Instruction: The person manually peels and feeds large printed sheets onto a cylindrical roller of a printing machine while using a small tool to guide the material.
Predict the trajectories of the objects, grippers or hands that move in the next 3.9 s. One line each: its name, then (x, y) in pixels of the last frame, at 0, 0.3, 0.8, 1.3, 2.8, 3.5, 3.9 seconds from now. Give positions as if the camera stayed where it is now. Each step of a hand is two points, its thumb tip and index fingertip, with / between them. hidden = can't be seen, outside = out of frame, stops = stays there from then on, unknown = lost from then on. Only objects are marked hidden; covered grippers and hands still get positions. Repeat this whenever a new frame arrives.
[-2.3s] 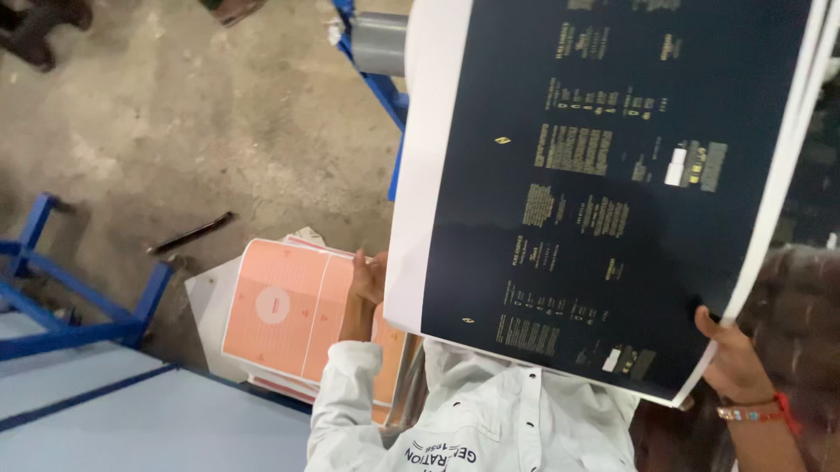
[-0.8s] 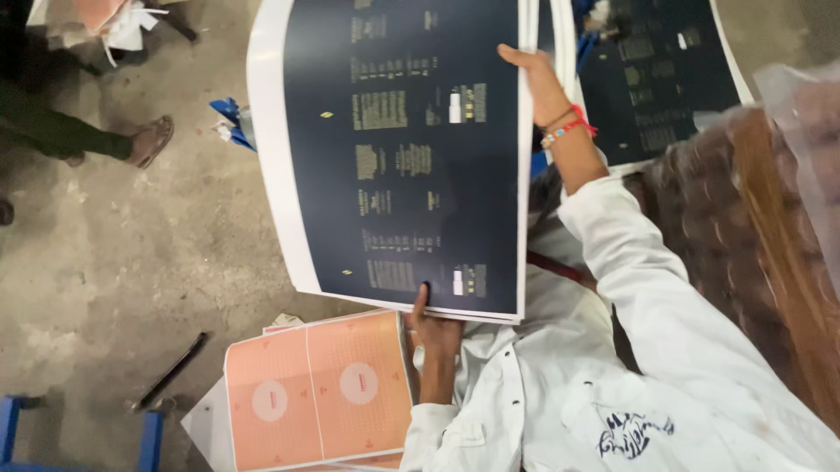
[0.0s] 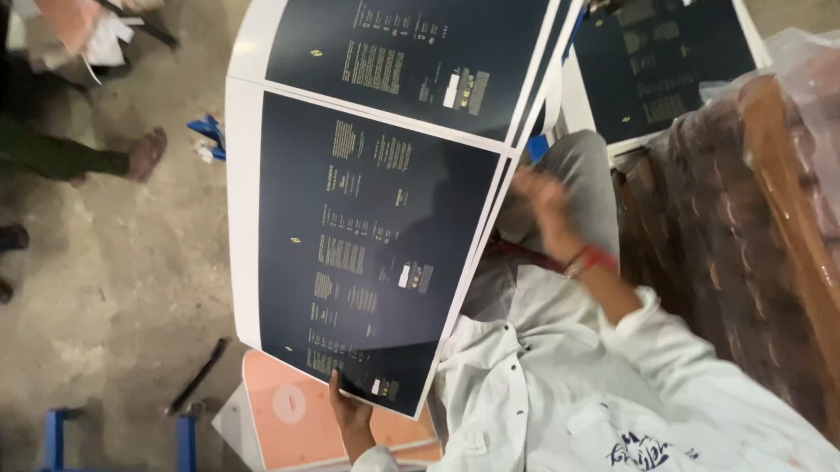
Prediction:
stack of dark printed sheets: (381, 197) (394, 190) (438, 193) (461, 152) (406, 147) (356, 237) (349, 220)
long red cutting tool: (528, 254) (528, 254) (528, 254) (528, 254) hidden (593, 298) (629, 282)
left hand: (328, 364)/(342, 352) (321, 382)/(340, 370) (281, 422)/(301, 407) (258, 362)/(264, 340) (480, 253)/(478, 233) (477, 281)/(481, 261) (488, 269)/(489, 254)
right hand: (513, 182)/(516, 184) (564, 46)/(547, 55) (666, 85)/(646, 74) outside (392, 292)/(382, 271) (576, 307)/(584, 283) (620, 291)/(641, 275)

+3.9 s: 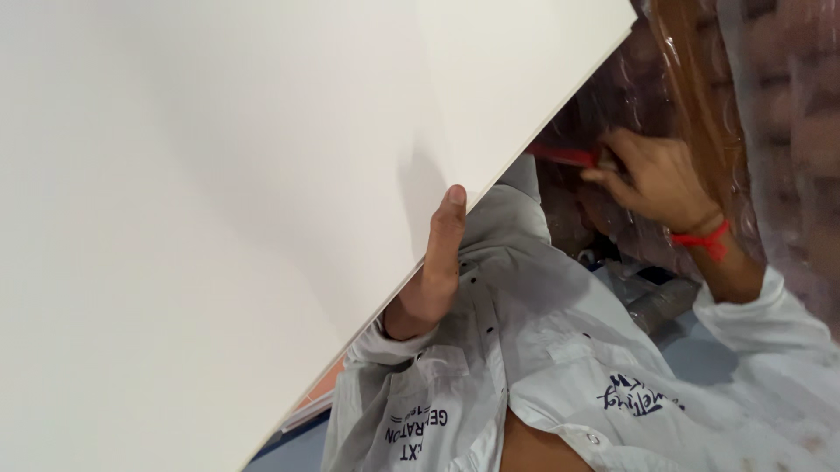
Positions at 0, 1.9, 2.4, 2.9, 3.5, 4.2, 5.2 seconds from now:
stack of dark printed sheets: (236, 184) (253, 136) (240, 149) (272, 87) (296, 93) outside (349, 58)
long red cutting tool: (575, 157) (570, 162) outside (527, 69) (480, 207) (491, 191) (491, 191)
left hand: (459, 200)/(454, 178) (410, 230)/(410, 213) (422, 208)/(422, 203) (356, 228)/(356, 217) (396, 179)/(413, 187) (339, 254)/(337, 220) (197, 163)/(219, 161)
right hand: (582, 174)/(599, 150) (627, 154)/(658, 120) outside outside (513, 199)/(511, 184) (538, 26)/outside (700, 12)/outside

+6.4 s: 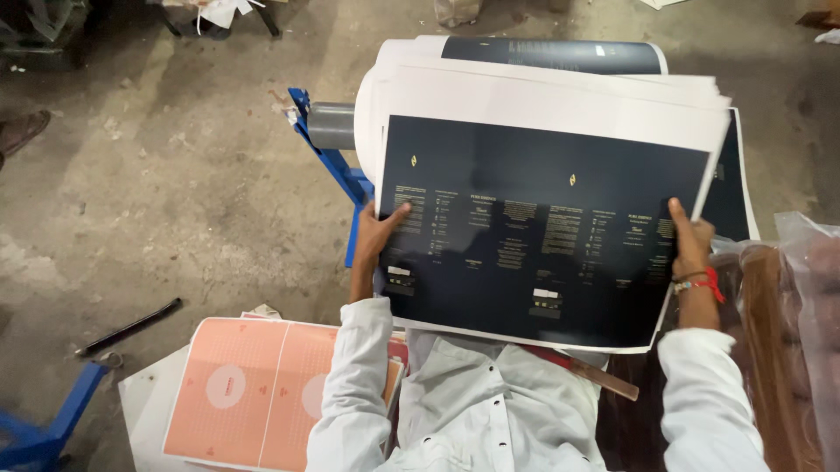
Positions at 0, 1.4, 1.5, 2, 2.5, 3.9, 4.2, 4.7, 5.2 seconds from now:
stack of dark printed sheets: (541, 216) (552, 211) (545, 213) (541, 194) (530, 192) (535, 290) (552, 282) (560, 248) (559, 256)
left hand: (408, 204)/(399, 200) (363, 164)/(367, 156) (359, 170)/(364, 165) (358, 176)/(353, 167) (396, 201)/(362, 177) (315, 248)/(279, 214) (491, 238)/(466, 154) (514, 226)/(449, 182) (505, 226)/(434, 207)
right hand: (676, 189)/(671, 199) (695, 234)/(707, 220) (688, 236)/(697, 224) (672, 211)/(692, 205) (634, 212)/(657, 192) (761, 292)/(714, 292) (773, 295)/(731, 272) (743, 286)/(722, 254) (694, 263)/(682, 255)

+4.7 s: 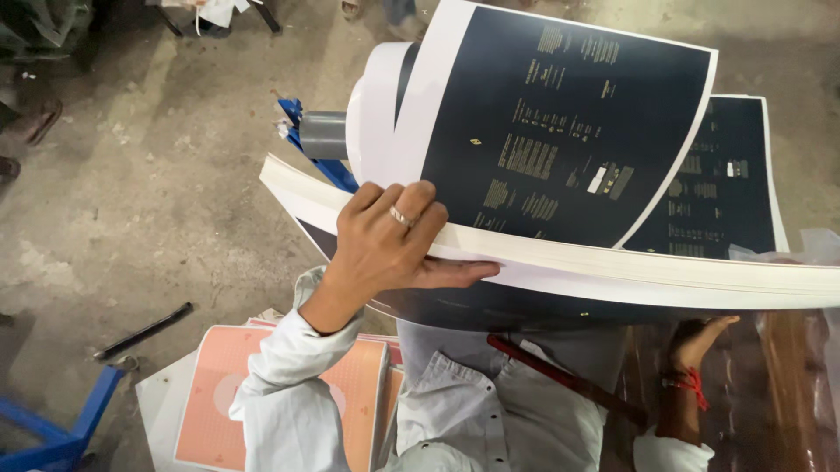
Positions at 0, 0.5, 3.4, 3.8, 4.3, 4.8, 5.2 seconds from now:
stack of dark printed sheets: (558, 273) (557, 280) (592, 178) (556, 210) (539, 175) (541, 169) (544, 180)
left hand: (498, 269)/(427, 223) (488, 269)/(412, 249) (290, 233)/(328, 208) (368, 225)/(342, 200) (370, 182)/(331, 148) (350, 173)/(332, 146) (511, 96)/outside
right hand: (758, 310)/(738, 271) (706, 282)/(695, 269) outside outside (837, 160)/outside (733, 260)/(741, 235) (724, 250)/(760, 211)

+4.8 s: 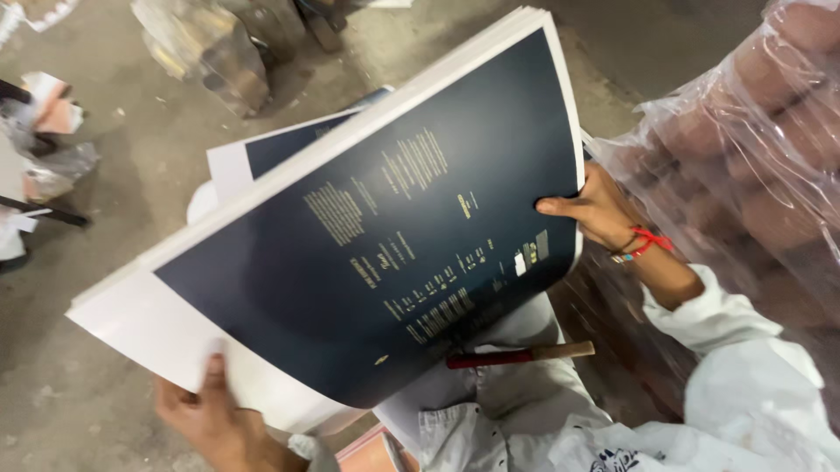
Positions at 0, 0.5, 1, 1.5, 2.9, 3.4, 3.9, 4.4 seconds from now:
stack of dark printed sheets: (374, 236) (388, 232) (392, 246) (380, 244) (439, 233) (353, 211) (406, 230) (441, 266)
left hand: (220, 349)/(189, 335) (299, 224)/(206, 147) unknown
right hand: (540, 208)/(535, 186) (532, 204)/(534, 163) (522, 211)/(524, 172) (506, 255)/(512, 231) (462, 268)/(439, 286) (459, 230)/(456, 252) (544, 162)/(562, 127) (552, 233)/(550, 203)

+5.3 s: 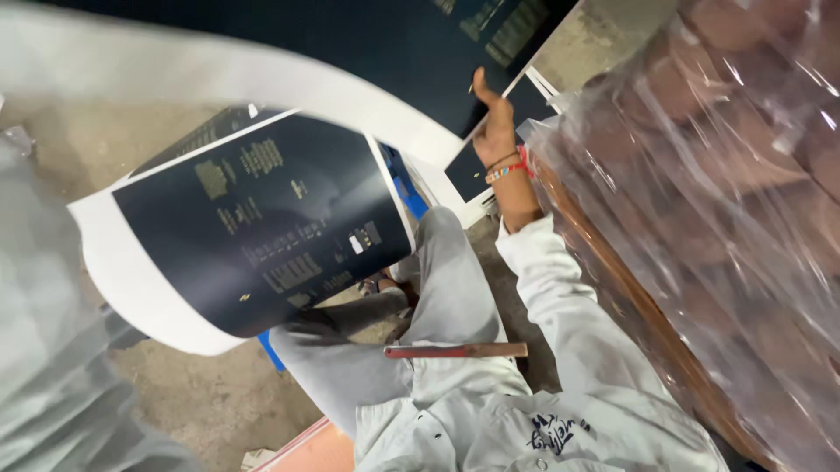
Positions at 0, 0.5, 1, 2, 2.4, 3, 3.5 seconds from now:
stack of dark printed sheets: (354, 52) (522, 32) (461, 90) (472, 111) stops
long red cutting tool: (455, 351) (455, 351) (455, 351) (455, 351) (455, 351) (438, 348) (433, 309)
roll of printed sheets on roller: (249, 223) (249, 223) (249, 223) (232, 172) (213, 202) (222, 229) (237, 219)
right hand: (481, 69)/(472, 72) (508, 63)/(500, 63) (478, 151)/(481, 175) (464, 178)/(465, 193) (467, 272)/(476, 269) (464, 364)/(467, 345) (461, 348)/(468, 330)

